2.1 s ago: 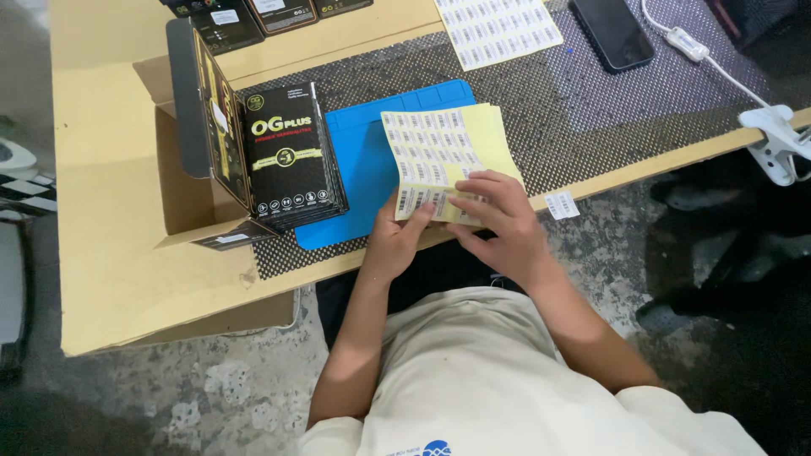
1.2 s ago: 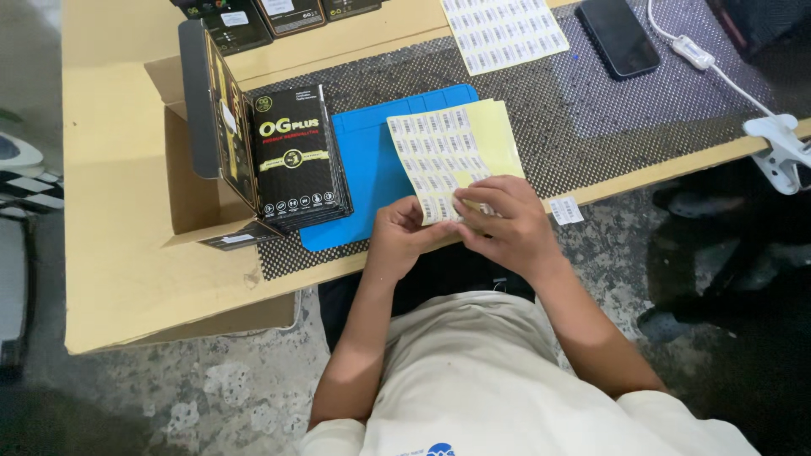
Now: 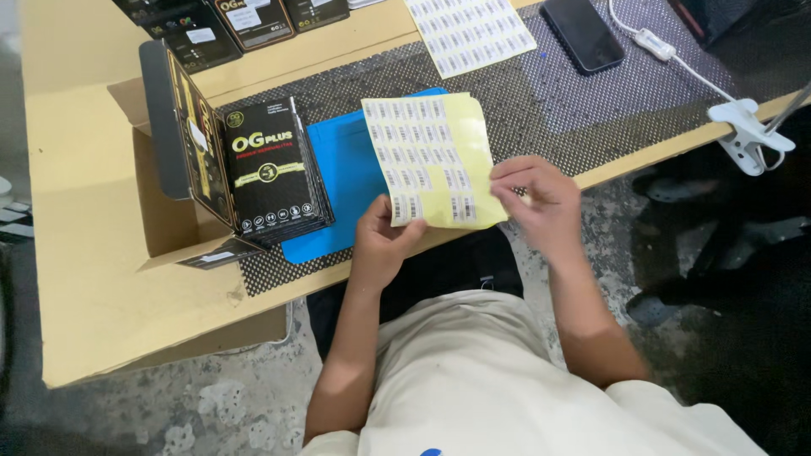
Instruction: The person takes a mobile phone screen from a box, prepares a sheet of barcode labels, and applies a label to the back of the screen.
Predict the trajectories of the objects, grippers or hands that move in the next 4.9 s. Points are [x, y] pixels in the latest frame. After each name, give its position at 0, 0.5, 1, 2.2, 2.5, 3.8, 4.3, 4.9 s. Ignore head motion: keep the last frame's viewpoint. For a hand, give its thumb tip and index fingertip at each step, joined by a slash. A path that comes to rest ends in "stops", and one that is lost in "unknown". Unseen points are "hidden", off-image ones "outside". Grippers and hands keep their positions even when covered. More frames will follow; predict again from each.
yellow barcode label sheets: [431, 160] [428, 162] [428, 163] [428, 172] [419, 172] [418, 179] stops
white barcode label: [517, 193] [530, 207] [531, 208] [521, 215] stops
white barcode label: hidden hidden hidden hidden [418, 199] [521, 211] [518, 214] [512, 211]
left hand: [426, 219]/[408, 216] [422, 214]/[414, 202] [421, 215]/[413, 200] [413, 227]/[404, 214] [430, 215]/[430, 211] [398, 207]/[396, 225] stops
right hand: [486, 190]/[490, 189] [531, 218]/[527, 197] [527, 218]/[525, 197] [444, 228]/[443, 200] [428, 218]/[424, 205] [523, 217]/[510, 194] [519, 222]/[510, 201] [511, 245]/[503, 221]

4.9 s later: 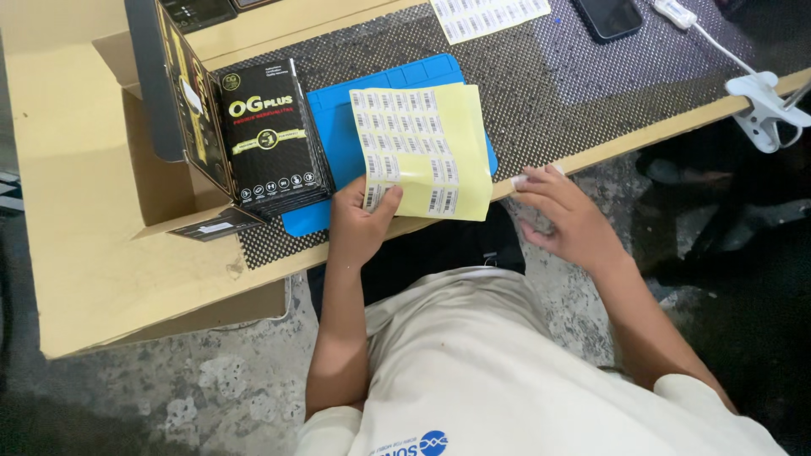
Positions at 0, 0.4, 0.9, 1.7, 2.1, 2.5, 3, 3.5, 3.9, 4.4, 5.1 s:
yellow barcode label sheets: [421, 151] [417, 155] [393, 175] [406, 174] [417, 167] [417, 166] [417, 168] [418, 166] [412, 166] [402, 167] [411, 155]
white barcode label: hidden hidden hidden [417, 187] [522, 188] [514, 193] [510, 193] [508, 196] stops
white barcode label: hidden hidden hidden hidden hidden hidden hidden hidden hidden [413, 165] [486, 132]
left hand: [402, 182]/[400, 192] [401, 194]/[389, 178] [409, 240]/[403, 193] [405, 205]/[367, 237] [390, 199]/[389, 166] [395, 200]/[392, 168] [395, 200]/[397, 172] [395, 195]/[399, 175] [393, 199]/[396, 176] [392, 199]/[401, 179] [394, 202]/[390, 169]
right hand: [517, 219]/[510, 194] [476, 250]/[472, 235] [405, 219]/[399, 183] [422, 199]/[420, 195] [524, 197]/[522, 172] [510, 202]/[509, 173] [510, 201]/[506, 173] [505, 204]/[498, 182] [491, 213]/[489, 196] [417, 183]/[413, 170] [493, 135]/[498, 134]

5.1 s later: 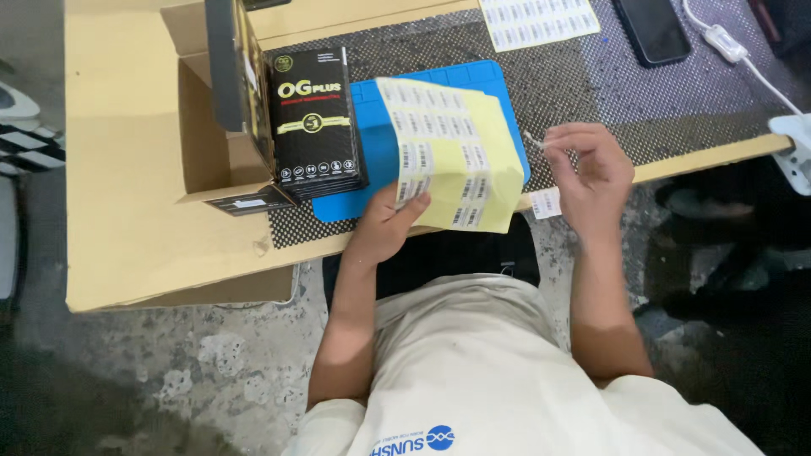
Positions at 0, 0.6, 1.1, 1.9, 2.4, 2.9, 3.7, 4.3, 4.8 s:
yellow barcode label sheets: [454, 155] [448, 164] [452, 163] [453, 164] [450, 163] [467, 201] [460, 229] [457, 199] [426, 216]
white barcode label: [535, 141] [536, 205] [537, 205] [533, 210] stops
white barcode label: hidden hidden hidden hidden hidden hidden [433, 193] [453, 185] [539, 199]
left hand: [431, 199]/[429, 166] [422, 189]/[423, 168] [425, 191]/[428, 171] [427, 188]/[429, 172] [424, 195]/[428, 169] [442, 231]/[430, 170] [437, 197]/[396, 235] [431, 213]/[400, 246] [394, 220]/[390, 229]
right hand: [542, 144]/[547, 144] [530, 210]/[530, 192] [530, 208]/[531, 192] [524, 216]/[527, 200] [542, 225]/[546, 208] [452, 184]/[446, 138] [446, 210]/[443, 193] [462, 186]/[465, 185] [530, 201]/[531, 190]

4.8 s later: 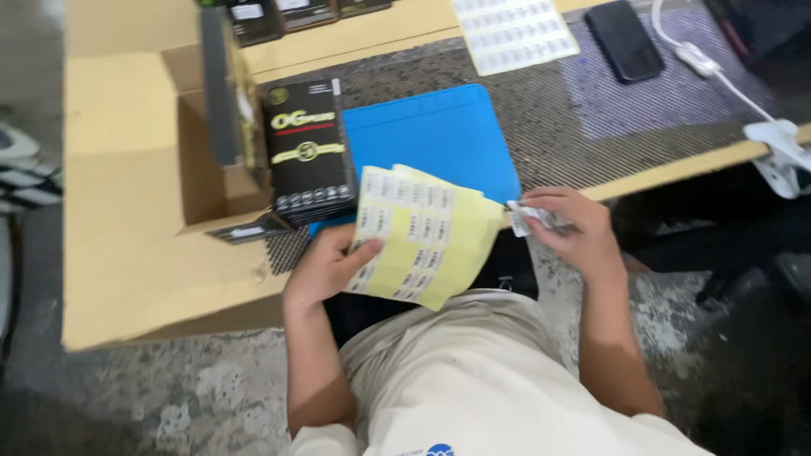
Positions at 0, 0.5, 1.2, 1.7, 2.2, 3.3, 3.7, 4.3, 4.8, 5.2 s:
yellow barcode label sheets: [421, 236] [419, 250] [420, 251] [420, 249] [420, 239] [412, 254] [405, 259] [415, 252] [389, 287] [394, 285]
white barcode label: [530, 214] [523, 225] [517, 224] [513, 224] [502, 227] stops
white barcode label: hidden hidden hidden hidden hidden [410, 228] [410, 234] [420, 241] [500, 219] [508, 227]
left hand: [389, 241]/[387, 250] [386, 247]/[381, 252] [383, 246]/[383, 249] [383, 246]/[382, 250] [378, 242]/[380, 218] [393, 243]/[392, 207] [398, 253]/[404, 231] [394, 270]/[407, 254] [343, 284]/[357, 260] [344, 286]/[355, 266]
right hand: [522, 216]/[522, 205] [512, 230]/[509, 216] [511, 227]/[509, 214] [506, 233]/[505, 217] [483, 304]/[476, 293] [417, 243]/[412, 227] [420, 248]/[411, 237] [424, 259]/[427, 253] [503, 223]/[499, 203] [505, 232]/[491, 208]

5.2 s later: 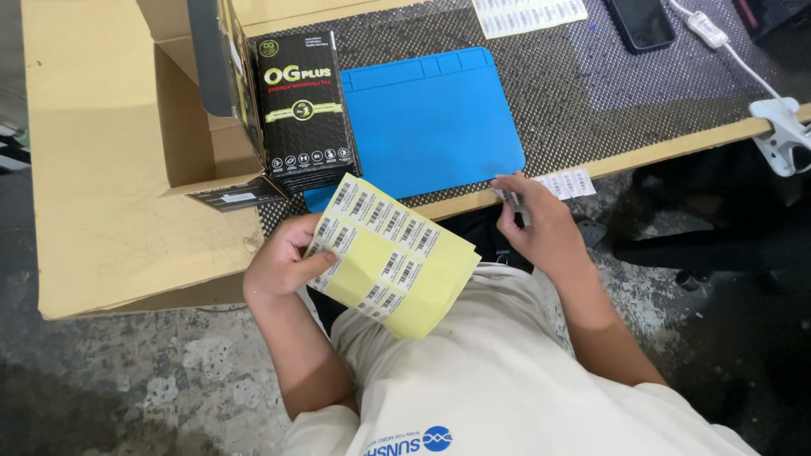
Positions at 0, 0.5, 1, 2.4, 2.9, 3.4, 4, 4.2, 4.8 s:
yellow barcode label sheets: [393, 257] [392, 258] [392, 258] [394, 258] [411, 229] [413, 218] [415, 231] [410, 235] [414, 250]
left hand: [341, 257]/[353, 237] [341, 259]/[353, 240] [338, 258]/[355, 239] [340, 256]/[357, 235] [360, 233]/[364, 201] [402, 227]/[400, 194] [396, 199]/[402, 180] [399, 201]/[400, 196] [404, 211]/[400, 215]
right hand: [507, 205]/[495, 179] [506, 208]/[494, 182] [508, 207]/[501, 184] [491, 218]/[488, 194] [516, 244]/[519, 223] [419, 197]/[414, 171] [400, 202]/[396, 172] [400, 200]/[391, 181] [402, 200]/[397, 196]

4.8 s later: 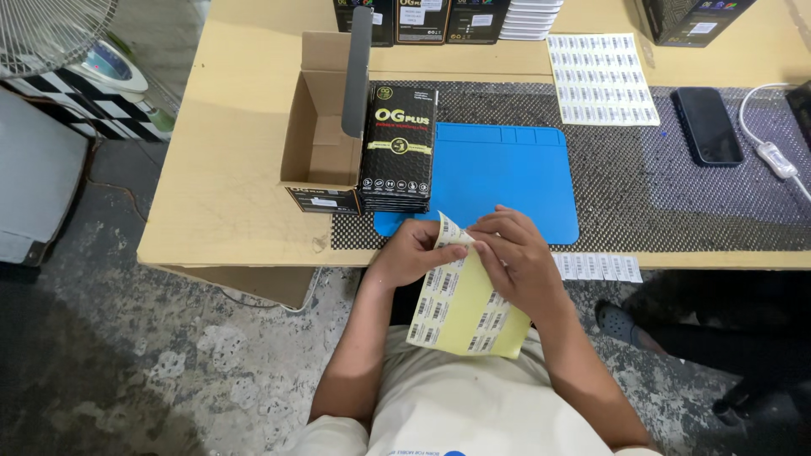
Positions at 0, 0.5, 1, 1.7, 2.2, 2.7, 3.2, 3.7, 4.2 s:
yellow barcode label sheets: [469, 289] [473, 289] [467, 283] [457, 299] [457, 302] [457, 302] [457, 301] [457, 301] [459, 283]
white barcode label: [468, 237] [470, 235] [495, 216] [555, 267] [546, 263] [545, 263] [543, 264] [542, 263] [535, 261]
left hand: [468, 252]/[462, 255] [464, 254]/[470, 243] [454, 252]/[461, 241] [420, 281]/[429, 270] [420, 279]/[426, 272] [421, 278]/[425, 273] [421, 279]/[426, 272] [420, 278]/[427, 271] [417, 263]/[425, 250]
right hand: [470, 242]/[465, 237] [473, 251]/[469, 226] [506, 229]/[506, 228] [552, 269]/[549, 251] [538, 268]/[540, 249] [536, 267]/[539, 248] [537, 268]/[536, 247] [536, 269]/[536, 248] [526, 303]/[531, 275]

